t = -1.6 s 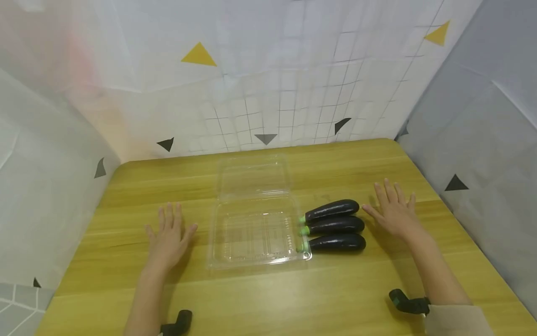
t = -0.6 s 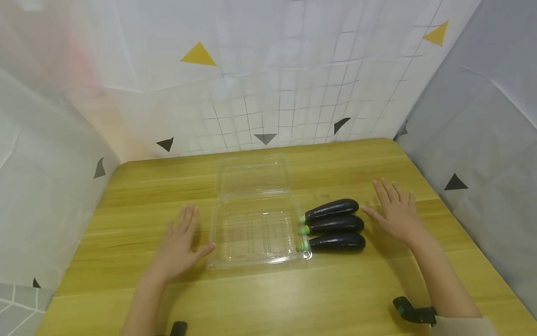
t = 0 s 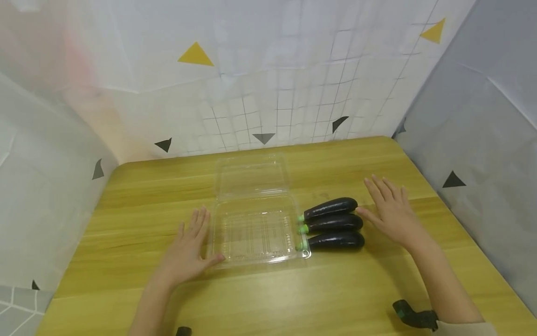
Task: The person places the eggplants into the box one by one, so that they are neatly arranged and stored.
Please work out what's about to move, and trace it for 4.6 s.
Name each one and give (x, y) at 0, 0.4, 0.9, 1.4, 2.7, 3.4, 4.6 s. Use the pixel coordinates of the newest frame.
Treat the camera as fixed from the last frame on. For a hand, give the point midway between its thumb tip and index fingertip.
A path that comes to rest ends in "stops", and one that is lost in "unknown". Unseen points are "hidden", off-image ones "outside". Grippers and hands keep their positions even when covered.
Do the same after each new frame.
dark purple eggplant with green stem: (335, 241) (335, 241) (335, 241) (335, 241) (335, 241) (334, 240) (355, 238)
right hand: (367, 194) (364, 197) (359, 203) (354, 213) (350, 236) (349, 242) (373, 241)

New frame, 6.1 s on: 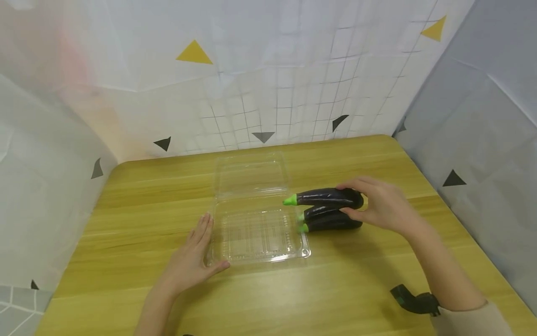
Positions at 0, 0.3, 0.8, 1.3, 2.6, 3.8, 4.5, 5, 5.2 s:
dark purple eggplant with green stem: (327, 197) (320, 197) (305, 196) (289, 195) (268, 197) (257, 211) (257, 215) stops
right hand: (346, 201) (339, 202) (322, 199) (308, 198) (285, 199) (273, 212) (272, 214) stops

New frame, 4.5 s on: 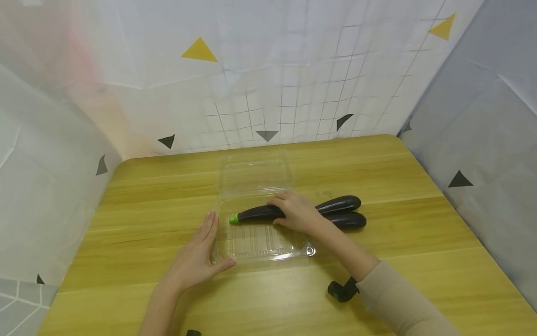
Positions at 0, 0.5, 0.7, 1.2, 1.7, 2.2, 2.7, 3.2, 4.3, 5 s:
right hand: (276, 213) (275, 218) (275, 216) (284, 210) (305, 209) (321, 210) (340, 209) (350, 211) (353, 217) (351, 221)

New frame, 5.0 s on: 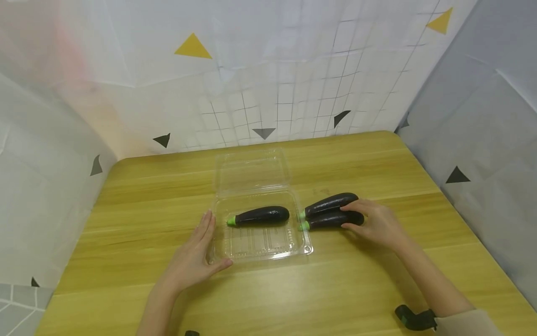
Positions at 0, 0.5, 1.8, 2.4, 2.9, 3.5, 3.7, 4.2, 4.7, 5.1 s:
dark purple eggplant with green stem: (335, 219) (333, 218) (346, 217) (346, 222) (345, 218) (349, 204) (346, 197) (333, 190) (327, 190) (322, 189)
right hand: (348, 219) (348, 220) (362, 219) (359, 222) (360, 221) (368, 209) (367, 204) (355, 195) (348, 193) (344, 191)

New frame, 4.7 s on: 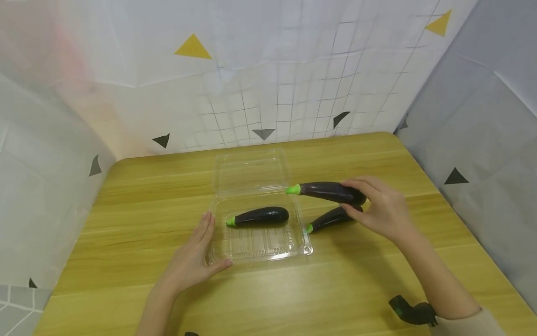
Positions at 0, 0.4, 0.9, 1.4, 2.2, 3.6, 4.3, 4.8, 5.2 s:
dark purple eggplant with green stem: (330, 190) (324, 189) (314, 187) (304, 186) (282, 195) (261, 209) (262, 227) stops
right hand: (348, 193) (343, 192) (334, 191) (323, 190) (301, 198) (278, 214) (278, 229) stops

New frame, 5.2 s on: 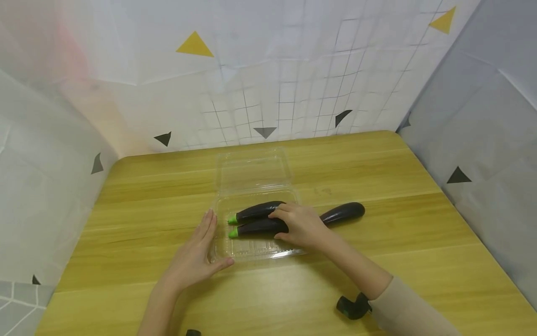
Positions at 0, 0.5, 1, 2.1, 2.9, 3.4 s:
right hand: (277, 228) (277, 230) (278, 227) (307, 218) (331, 212) (338, 209)

